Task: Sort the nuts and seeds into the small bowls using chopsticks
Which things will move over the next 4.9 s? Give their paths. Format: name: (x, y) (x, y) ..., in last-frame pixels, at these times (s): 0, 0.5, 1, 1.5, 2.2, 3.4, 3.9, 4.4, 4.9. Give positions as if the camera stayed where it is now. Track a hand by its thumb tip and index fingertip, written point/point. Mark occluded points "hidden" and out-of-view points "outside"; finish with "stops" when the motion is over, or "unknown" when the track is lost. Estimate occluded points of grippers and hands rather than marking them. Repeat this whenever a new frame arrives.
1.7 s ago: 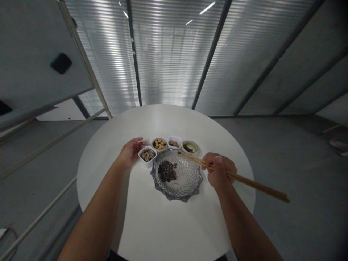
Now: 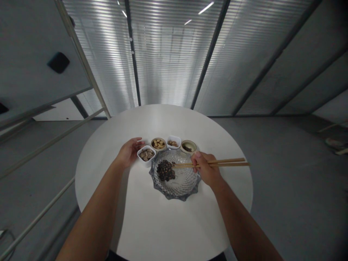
pair of long wooden chopsticks: (210, 164) (210, 165) (209, 162) (213, 158) (235, 161) (208, 162) (208, 163) (204, 164) (204, 163)
right hand: (195, 153)/(194, 167) (199, 154)/(195, 168) (196, 151)/(195, 165) (205, 144)/(200, 159) (232, 145)/(220, 156) (198, 150)/(195, 164) (195, 152)/(193, 165) (190, 154)/(190, 167) (191, 153)/(189, 166)

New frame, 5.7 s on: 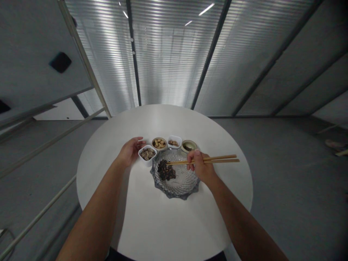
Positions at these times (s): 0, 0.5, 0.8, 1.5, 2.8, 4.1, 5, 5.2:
pair of long wooden chopsticks: (202, 161) (227, 156) (236, 156) (209, 158) (239, 153) (215, 156) (211, 155) (216, 154)
right hand: (196, 150)/(189, 163) (238, 143)/(216, 152) (239, 142)/(223, 151) (200, 147)/(195, 161) (246, 140)/(226, 149) (206, 146)/(204, 159) (207, 142)/(204, 157) (212, 141)/(207, 156)

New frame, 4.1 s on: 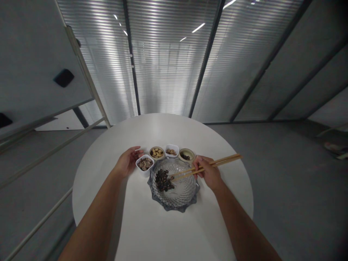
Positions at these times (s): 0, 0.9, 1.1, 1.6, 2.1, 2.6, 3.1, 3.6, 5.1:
pair of long wooden chopsticks: (206, 167) (203, 166) (207, 165) (231, 161) (212, 164) (202, 168) (199, 168) (200, 170) (205, 169)
right hand: (197, 157)/(196, 170) (198, 153)/(196, 168) (202, 152)/(199, 167) (229, 148)/(218, 157) (207, 153)/(203, 165) (193, 157)/(190, 170) (191, 157)/(188, 171) (192, 158)/(188, 172) (196, 158)/(194, 173)

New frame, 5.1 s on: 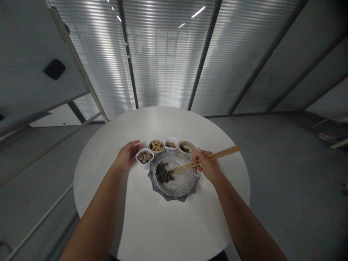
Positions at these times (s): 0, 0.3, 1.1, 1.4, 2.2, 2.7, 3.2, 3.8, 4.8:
pair of long wooden chopsticks: (207, 159) (214, 158) (219, 157) (206, 161) (203, 163) (201, 163) (209, 164) (228, 158) (200, 164)
small dark seed: (172, 172) (173, 162) hidden hidden hidden hidden hidden hidden hidden
small dark seed: hidden hidden hidden hidden hidden (166, 162) (170, 154) hidden hidden
right hand: (197, 149)/(195, 164) (209, 146)/(202, 160) (213, 144)/(204, 157) (197, 149)/(192, 163) (191, 153)/(189, 165) (190, 153)/(188, 165) (201, 151)/(195, 164) (223, 145)/(212, 155) (191, 153)/(188, 168)

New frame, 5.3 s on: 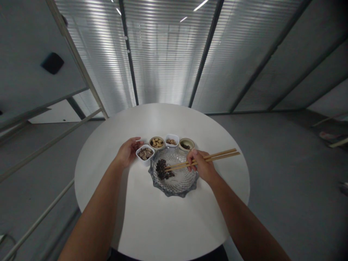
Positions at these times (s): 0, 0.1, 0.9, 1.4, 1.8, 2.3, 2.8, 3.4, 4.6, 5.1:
pair of long wooden chopsticks: (201, 161) (201, 161) (200, 162) (199, 162) (200, 161) (219, 152) (232, 152) (206, 157) (199, 161) (211, 149)
right hand: (192, 150)/(189, 164) (192, 150)/(189, 164) (191, 151)/(188, 165) (188, 153)/(186, 166) (194, 148)/(189, 163) (224, 138)/(211, 151) (233, 138)/(219, 147) (200, 146)/(194, 160) (194, 151)/(186, 165) (221, 135)/(208, 148)

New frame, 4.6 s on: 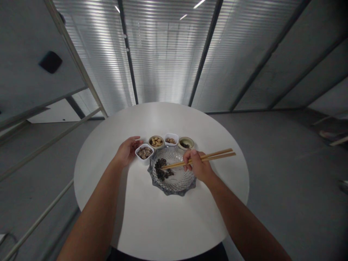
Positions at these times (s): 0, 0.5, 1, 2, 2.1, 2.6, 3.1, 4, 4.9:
pair of long wooden chopsticks: (198, 159) (211, 148) (229, 149) (197, 161) stops
right hand: (193, 150)/(185, 164) (221, 134)/(208, 147) (234, 136)/(219, 145) (184, 152)/(185, 165) (184, 153)/(185, 165) (184, 152)/(184, 165) (189, 151)/(187, 165) (185, 153)/(183, 166) (185, 152)/(184, 164)

